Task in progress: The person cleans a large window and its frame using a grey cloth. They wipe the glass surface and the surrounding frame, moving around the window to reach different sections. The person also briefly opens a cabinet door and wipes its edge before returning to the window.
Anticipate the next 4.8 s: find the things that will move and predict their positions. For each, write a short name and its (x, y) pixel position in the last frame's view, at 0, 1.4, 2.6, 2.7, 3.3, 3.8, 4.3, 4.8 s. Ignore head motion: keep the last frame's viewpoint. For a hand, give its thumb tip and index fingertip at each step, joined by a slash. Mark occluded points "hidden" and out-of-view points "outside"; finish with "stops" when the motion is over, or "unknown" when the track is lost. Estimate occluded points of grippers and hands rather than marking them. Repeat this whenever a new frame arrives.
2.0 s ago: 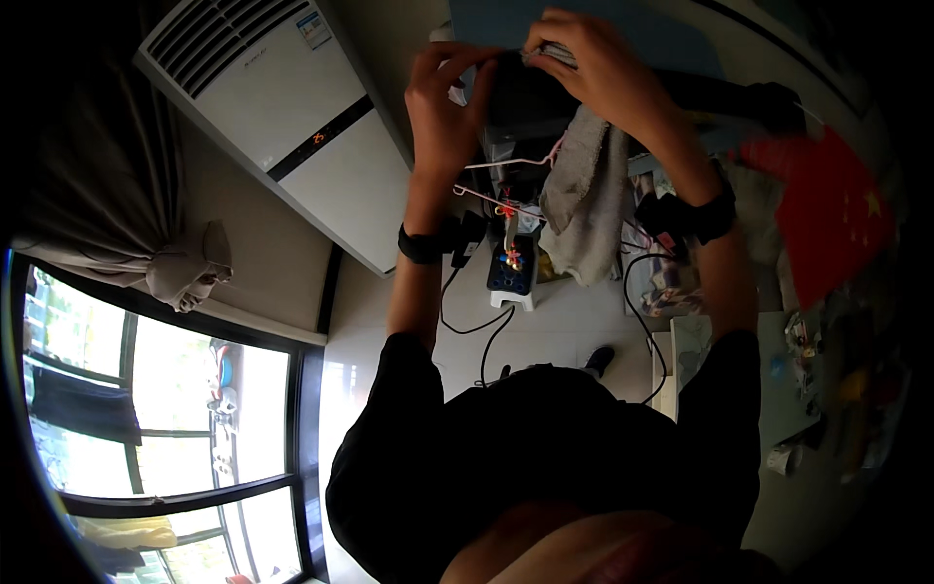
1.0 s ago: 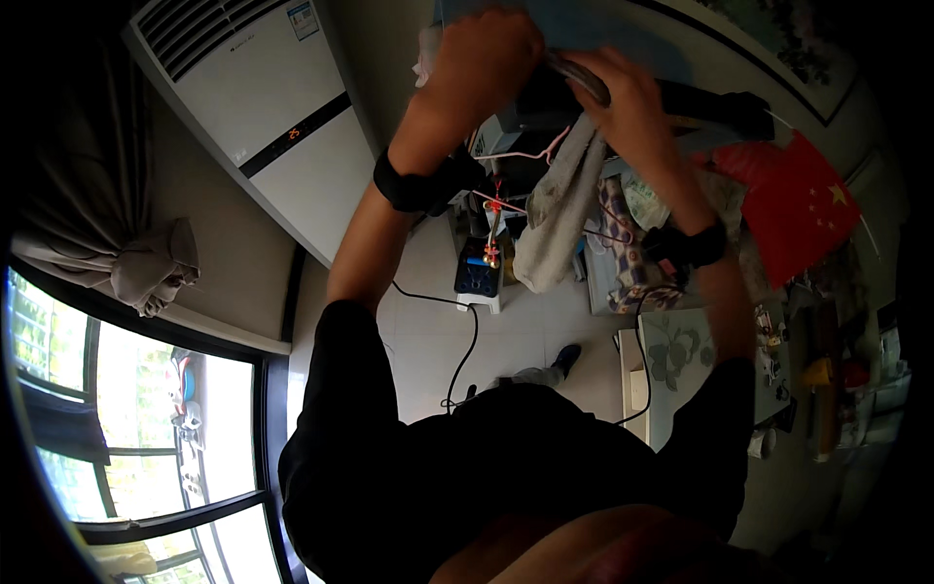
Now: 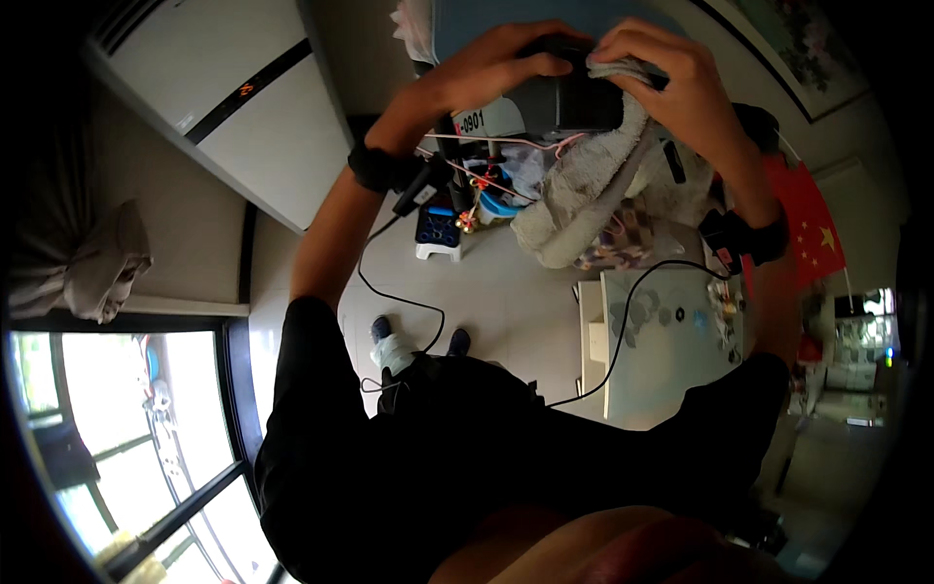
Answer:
grey cloth: (587, 187) (573, 198) (365, 291) (338, 297) (226, 415) (86, 503) hidden hidden
left hand: (569, 68)/(587, 43) (578, 88)/(578, 60) (345, 323)/(331, 295) (318, 342)/(299, 316) (226, 447)/(204, 433) (115, 515)/(105, 522) (117, 534)/(115, 553) unknown
right hand: (608, 70)/(604, 51) (666, 99)/(662, 91) (396, 239)/(399, 217) (381, 261)/(386, 240) (226, 388)/(221, 389) (94, 508)/(88, 504) unknown

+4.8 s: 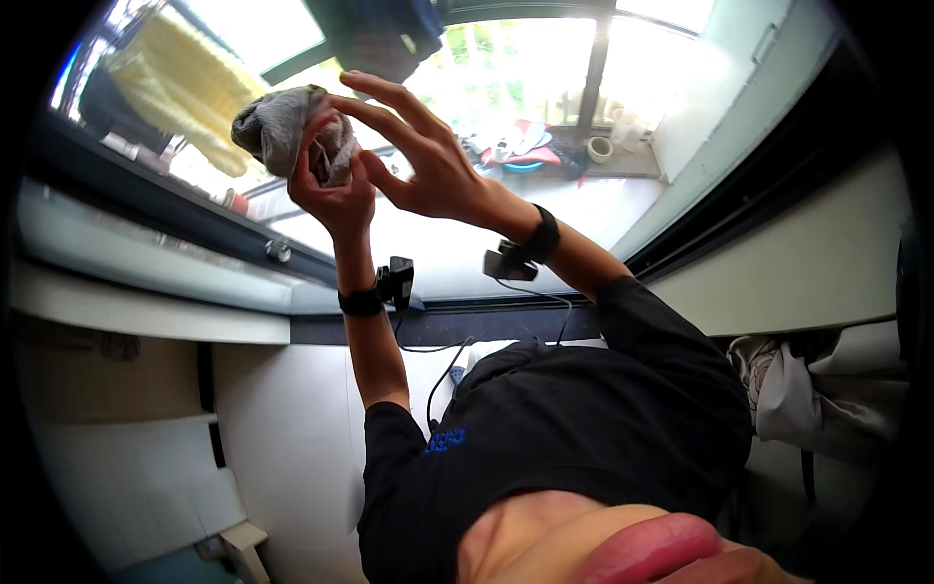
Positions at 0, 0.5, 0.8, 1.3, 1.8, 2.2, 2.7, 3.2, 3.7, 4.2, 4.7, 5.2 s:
grey cloth: (292, 128) (730, 113) (756, 152) (713, 166) (511, 155) (392, 171) (287, 220) (274, 234) (335, 177) (597, 139) (725, 172) (731, 194)
left hand: (360, 146)/(332, 111) (733, 187)/(746, 177) (759, 212)/(772, 205) (712, 219)/(715, 215) (542, 204)/(543, 200) (423, 217)/(417, 209) (333, 236)/(315, 223) (315, 235)/(304, 227) (387, 228)/(385, 184) (628, 225)/(633, 208) (731, 227)/(736, 225) (737, 249)/(734, 238)
right hand: (361, 158)/(333, 100) (737, 178)/(757, 127) (760, 203)/(781, 161) (720, 207)/(727, 174) (515, 213)/(530, 142) (399, 227)/(403, 164) (292, 265)/(289, 215) (282, 255)/(277, 241) (377, 227)/(359, 197) (589, 192)/(625, 174) (677, 206)/(715, 200) (685, 201)/(727, 200)

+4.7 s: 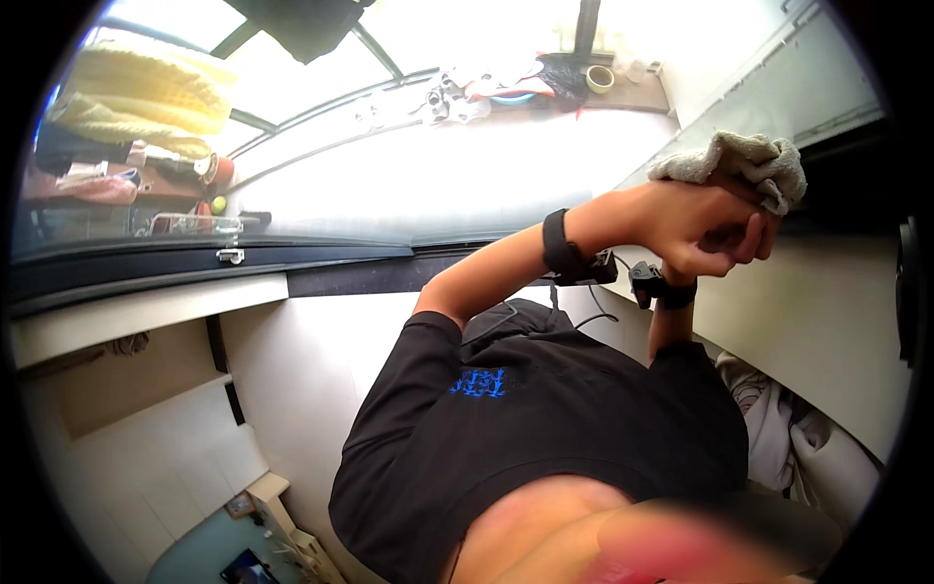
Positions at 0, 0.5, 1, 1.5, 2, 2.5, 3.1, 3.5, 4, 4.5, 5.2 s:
grey cloth: (737, 164) (742, 185) (641, 179) (409, 195) (264, 224) (259, 228) (453, 83) (816, 129) (829, 126) (624, 44) (156, 210)
left hand: (727, 261)/(736, 258) (737, 268)/(736, 249) (646, 232)/(651, 220) (419, 227)/(418, 218) (278, 244)/(257, 233) (265, 252)/(243, 234) (448, 175)/(461, 157) (783, 166)/(833, 185) (792, 160)/(839, 175) (589, 128)/(628, 118) (172, 227)/(144, 224)
right hand: (667, 190)/(719, 190) (680, 180)/(737, 186) (618, 196)/(664, 182) (428, 212)/(431, 194) (284, 240)/(271, 234) (277, 247)/(271, 234) (532, 116)/(522, 86) (821, 167)/(812, 135) (825, 161)/(819, 127) (741, 121)/(670, 62) (174, 194)/(166, 202)

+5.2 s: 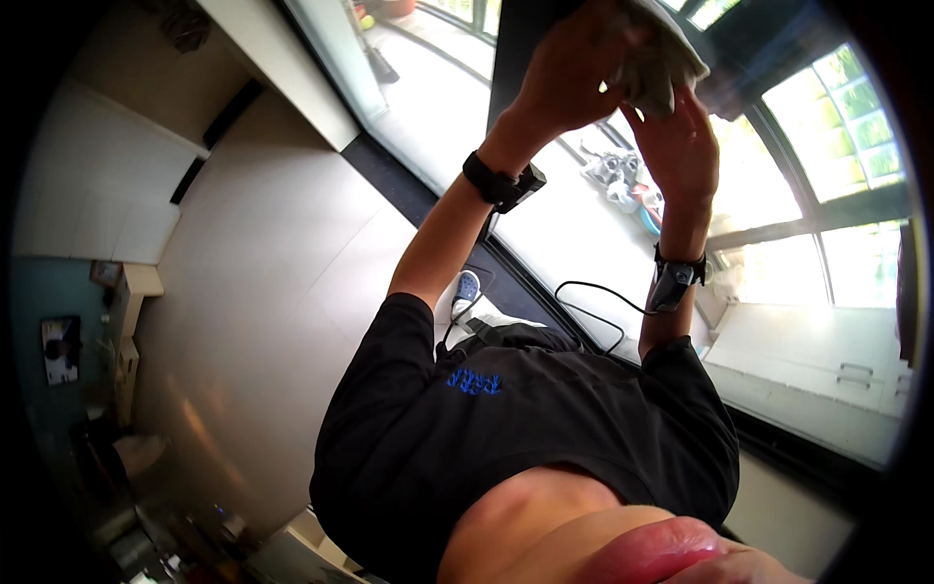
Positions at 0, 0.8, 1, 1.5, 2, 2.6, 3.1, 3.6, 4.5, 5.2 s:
grey cloth: (660, 55) (798, 194) (835, 292) (792, 390) (791, 377) (794, 431) (807, 431) (821, 411) (718, 173) outside
black-framed sliding glass door: (409, 58) (409, 58) (409, 58) (409, 58) (409, 58) (463, 41) (530, 82) (665, 170) (530, 48) outside
left hand: (646, 84)/(650, 40) (782, 257)/(814, 243) (812, 340)/(833, 340) (771, 412)/(787, 420) (592, 41)/(487, 4) outside outside/(483, 13) (707, 131)/(627, 89) (496, 51)/(502, 33) (342, 33)/(332, 6)
right hand: (694, 95)/(659, 62) (807, 277)/(791, 233) (819, 358)/(823, 326) (785, 412)/(786, 395) (796, 379)/(803, 388) (806, 441)/(808, 440) (820, 431)/(820, 429) (837, 411)/(836, 407) (723, 168)/(761, 185) outside

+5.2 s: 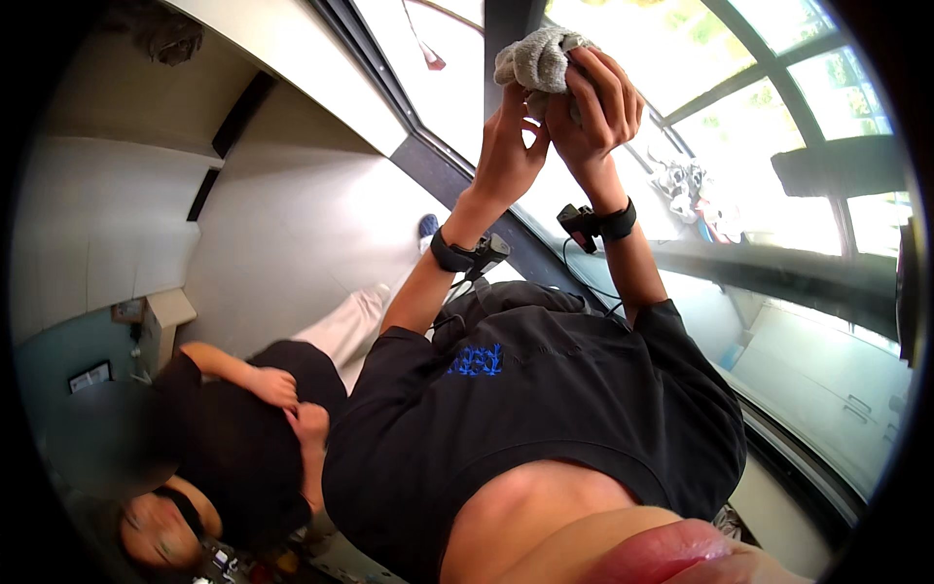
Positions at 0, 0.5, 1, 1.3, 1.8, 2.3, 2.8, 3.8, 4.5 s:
grey cloth: (540, 63) (428, 36) (469, 71) (526, 35) outside (643, 148) (641, 160) (671, 24) (810, 202)
left hand: (548, 128)/(537, 78) (442, 74)/(443, 63) (466, 66)/(466, 62) (513, 39)/(521, 36) outside outside outside (761, 49)/(776, 55) (742, 110)/(765, 100)
right hand: (560, 82)/(561, 68) (440, 38)/(436, 31) (465, 64)/(458, 71) (538, 18)/(532, 19) outside (656, 144)/(664, 154) (648, 170)/(654, 154) (683, 23)/(681, 29) (808, 209)/(818, 219)

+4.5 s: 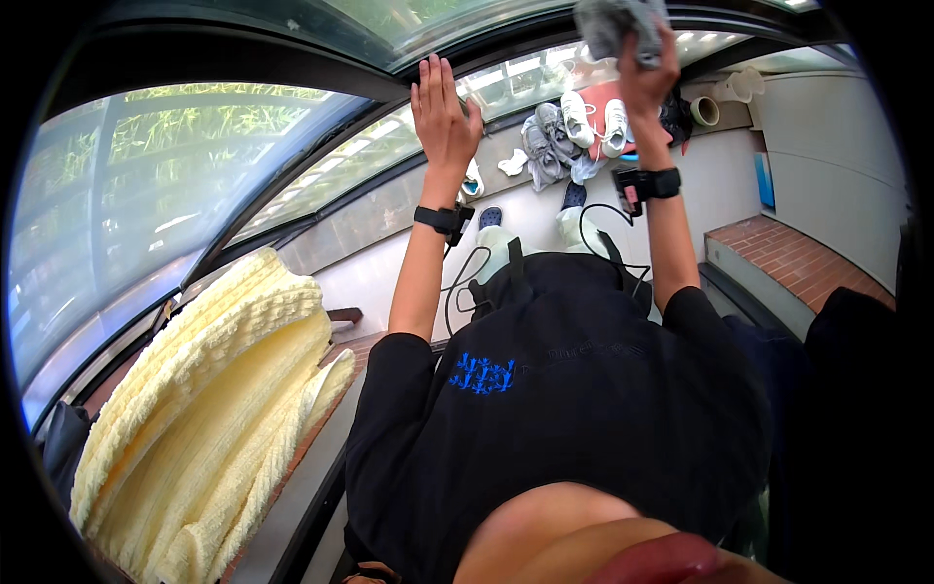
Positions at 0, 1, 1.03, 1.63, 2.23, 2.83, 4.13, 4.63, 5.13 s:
grey cloth: (620, 25) (482, 58) (501, 51) (455, 111) (599, 62) (494, 69) (516, 227) (573, 457) (654, 404)
left hand: (468, 99)/(444, 60) (463, 91)/(443, 57) (468, 93)/(446, 57) (489, 166)/(449, 125) (607, 109)/(602, 65) (499, 101)/(481, 73) (504, 336)/(495, 339) (662, 470)/(660, 491) (675, 409)/(685, 424)
right hand: (632, 34)/(649, 20) (503, 53)/(488, 32) (513, 48)/(500, 27) (470, 123)/(450, 104) (595, 75)/(604, 55) (500, 89)/(495, 64) (502, 229)/(511, 233) (579, 467)/(565, 498) (638, 400)/(663, 416)

